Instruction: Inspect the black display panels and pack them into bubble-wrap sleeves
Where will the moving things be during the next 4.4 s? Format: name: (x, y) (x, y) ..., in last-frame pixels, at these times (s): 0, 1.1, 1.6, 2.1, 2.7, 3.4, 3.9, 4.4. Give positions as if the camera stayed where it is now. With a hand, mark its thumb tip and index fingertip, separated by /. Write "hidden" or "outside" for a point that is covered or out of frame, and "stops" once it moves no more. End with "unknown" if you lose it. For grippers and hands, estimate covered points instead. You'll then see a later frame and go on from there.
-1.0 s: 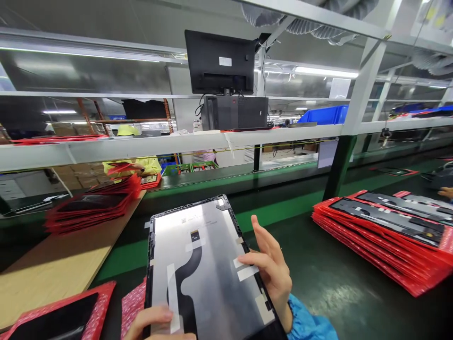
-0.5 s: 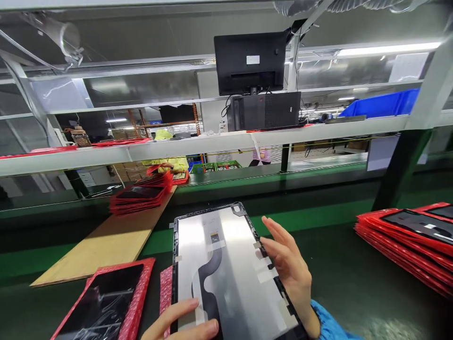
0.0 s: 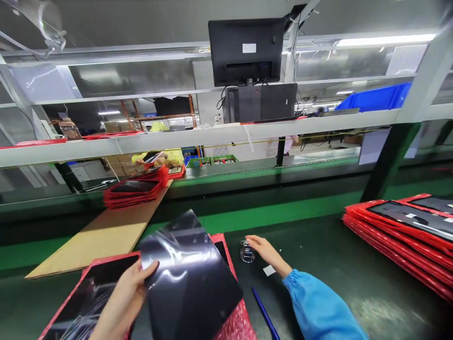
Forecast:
black display panel: (190, 281) (181, 299) (66, 334) (75, 313) (93, 272) stops
black display panel: (222, 253) (222, 253) (185, 292) (184, 285) (199, 274) (200, 261) (175, 277) (174, 222)
red bubble-wrap sleeve: (234, 325) (184, 303) (63, 335) (70, 325) stops
red bubble-wrap sleeve: (226, 247) (226, 247) (226, 247) (226, 247) (190, 315) (180, 305) (182, 293) (184, 277)
left hand: (164, 265)/(159, 264) (164, 274)/(162, 266) (67, 295)/(77, 290) unknown
right hand: (245, 237)/(243, 234) (233, 260)/(237, 268) (223, 283)/(238, 281) (226, 253)/(222, 247) (238, 245)/(228, 234) (237, 237)/(231, 227) (237, 231)/(218, 248) (241, 230)/(215, 230)

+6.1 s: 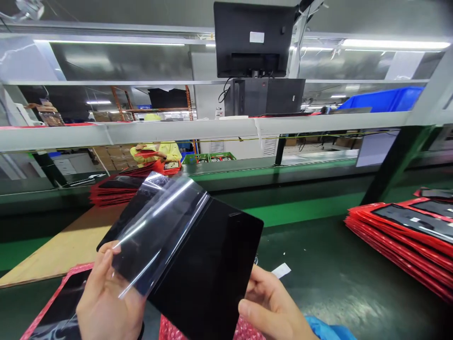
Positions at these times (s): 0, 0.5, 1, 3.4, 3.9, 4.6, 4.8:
black display panel: (185, 257) (179, 268) (195, 274) (237, 277) (237, 275) (233, 280) (235, 283)
left hand: (112, 251)/(122, 245) (122, 242)/(116, 254) (137, 254)/(147, 263) unknown
right hand: (242, 308)/(220, 270) (250, 307)/(249, 333) (243, 286)/(245, 303) (265, 240)/(269, 253) (262, 237)/(263, 247) (258, 233)/(258, 232) (262, 234)/(257, 223)

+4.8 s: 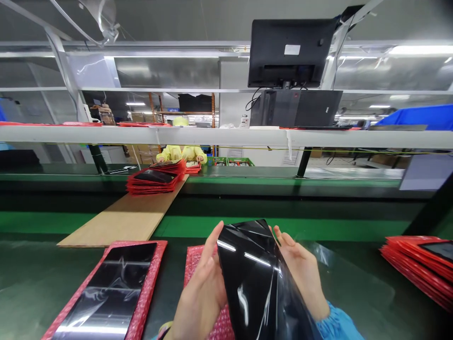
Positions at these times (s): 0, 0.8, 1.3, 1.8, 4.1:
black display panel: (260, 285) (261, 303) (257, 303) (224, 313) (100, 299)
red bubble-wrap sleeve: (198, 276) (198, 276) (198, 276) (198, 276) (113, 310)
left hand: (212, 251)/(220, 223) (215, 242)/(218, 219) (231, 254)/(214, 221) (201, 256)/(196, 247) (102, 255)/(100, 257)
right hand: (286, 245)/(281, 233) (277, 240)/(282, 242) (270, 239)/(272, 224) (266, 248)/(263, 245) (241, 284)/(245, 282)

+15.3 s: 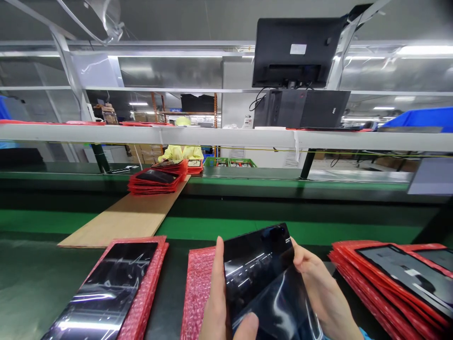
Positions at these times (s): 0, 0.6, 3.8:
black display panel: (268, 286) (267, 296) (224, 310)
left hand: (245, 298)/(214, 244) (222, 260)/(220, 231) (203, 283)/(190, 263)
right hand: (295, 262)/(300, 268) (310, 256)/(316, 268) (269, 255)/(267, 253)

